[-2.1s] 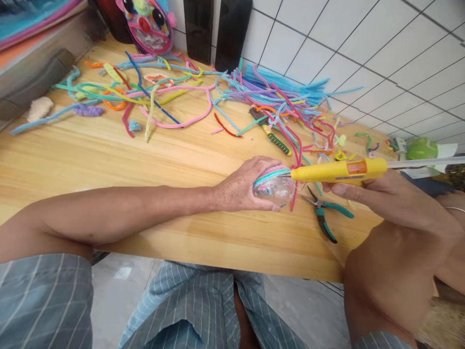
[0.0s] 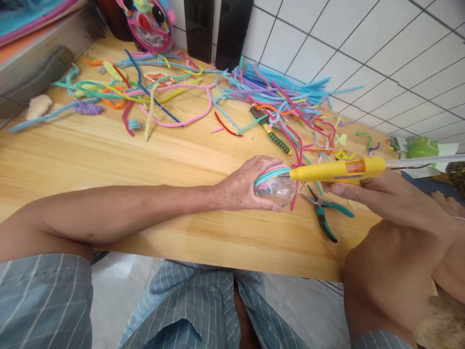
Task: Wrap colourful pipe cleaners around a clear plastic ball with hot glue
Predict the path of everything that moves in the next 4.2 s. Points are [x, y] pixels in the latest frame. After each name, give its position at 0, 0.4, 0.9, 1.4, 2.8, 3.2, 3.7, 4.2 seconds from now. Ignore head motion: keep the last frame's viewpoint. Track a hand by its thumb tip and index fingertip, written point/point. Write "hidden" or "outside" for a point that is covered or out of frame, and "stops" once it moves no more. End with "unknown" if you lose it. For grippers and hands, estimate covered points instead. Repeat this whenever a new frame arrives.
yellow hot glue gun: [336, 172] [339, 170] [338, 171] [338, 171] hidden [350, 169] [340, 173] [339, 172]

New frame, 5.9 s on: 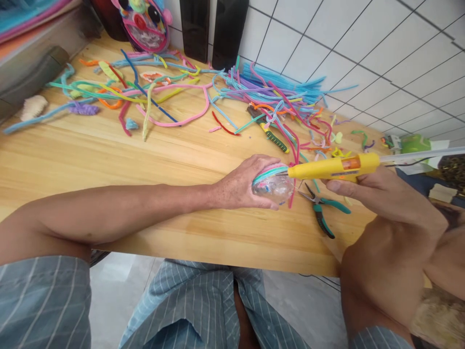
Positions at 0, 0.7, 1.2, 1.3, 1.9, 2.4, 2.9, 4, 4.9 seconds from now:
clear plastic ball with pipe cleaner stripes: [272, 183] [273, 184] [273, 181] [271, 178] stops
yellow hot glue gun: [333, 168] [334, 169] [357, 171] [363, 172] [335, 186] [333, 186] [333, 184] [331, 185] [334, 181]
left hand: [277, 213]/[285, 165] [277, 212]/[284, 165] [275, 209]/[283, 163] [273, 204]/[280, 161] [271, 199]/[278, 159] stops

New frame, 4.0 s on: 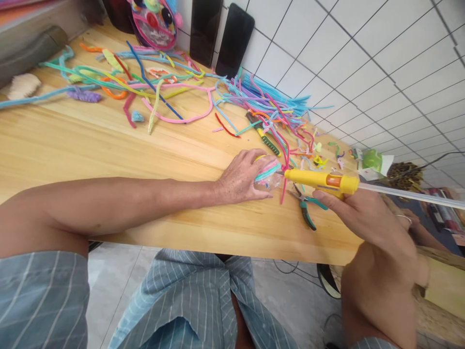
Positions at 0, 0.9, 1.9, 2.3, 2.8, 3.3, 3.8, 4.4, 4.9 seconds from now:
yellow hot glue gun: [320, 180] [321, 178] [351, 194] stops
long hot pink pipe cleaner: [286, 143] [286, 143] [286, 143] [286, 143] [298, 148] [373, 115] [366, 120] [365, 122] [367, 128]
left hand: [267, 193]/[275, 160] [267, 194]/[275, 160] [266, 191]/[273, 158] [267, 193]/[271, 159] [270, 201]/[275, 163] [272, 204]/[279, 166] [272, 203]/[279, 165] [271, 175]/[281, 167] [271, 176]/[276, 168]
right hand: [311, 187]/[315, 195] [312, 187]/[319, 195] [342, 200]/[346, 202] [301, 188]/[299, 194] [298, 181]/[301, 189] [292, 161]/[297, 164] [286, 161]/[292, 164] [286, 163]/[291, 166] [285, 165]/[290, 167]

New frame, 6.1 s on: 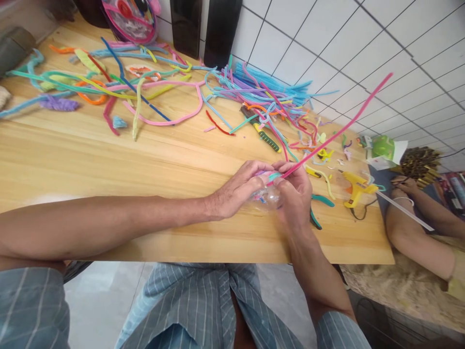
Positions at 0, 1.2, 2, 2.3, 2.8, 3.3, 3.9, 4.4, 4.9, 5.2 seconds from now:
clear plastic ball with pipe cleaner stripes: [267, 188] [269, 184] [266, 181] [263, 177] stops
long hot pink pipe cleaner: [338, 134] [396, 150] [326, 143] [306, 146] [305, 143] [312, 138] [306, 134] [304, 134] [310, 133] [319, 126]
left hand: [268, 178]/[274, 173] [275, 198]/[272, 164] [272, 193]/[271, 163] [268, 188]/[266, 158] [271, 186]/[268, 157] [267, 188]/[264, 157] [268, 184]/[265, 159] [274, 193]/[271, 159] [271, 195]/[267, 158] [271, 193]/[273, 156]
right hand: [272, 180]/[280, 172] [285, 182]/[294, 177] [279, 175]/[284, 167] [279, 170]/[279, 162] [273, 173]/[275, 157] [275, 173]/[273, 158] [271, 174]/[272, 161] [273, 174]/[274, 164] [274, 171]/[275, 162] [273, 171]/[277, 162]

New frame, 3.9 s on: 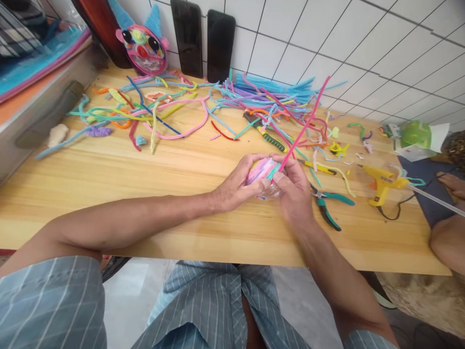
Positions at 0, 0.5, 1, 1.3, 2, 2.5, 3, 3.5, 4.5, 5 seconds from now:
long hot pink pipe cleaner: [303, 131] [300, 131] [306, 129] [314, 121] [319, 122] [314, 123] [308, 128] [310, 129] [306, 132] [306, 133]
left hand: [270, 183]/[268, 160] [277, 191]/[274, 158] [274, 194]/[269, 158] [274, 191]/[275, 156] [281, 198]/[273, 155] [275, 200]/[276, 157] [274, 201]/[274, 154] [274, 201]/[268, 159] [267, 206]/[280, 158] [263, 205]/[280, 159]
right hand: [272, 173]/[274, 160] [275, 173]/[275, 163] [275, 170]/[277, 161] [275, 170]/[278, 161] [275, 169]/[279, 164] [277, 168]/[280, 164] [276, 166]/[279, 163] [278, 165]/[280, 163] stops

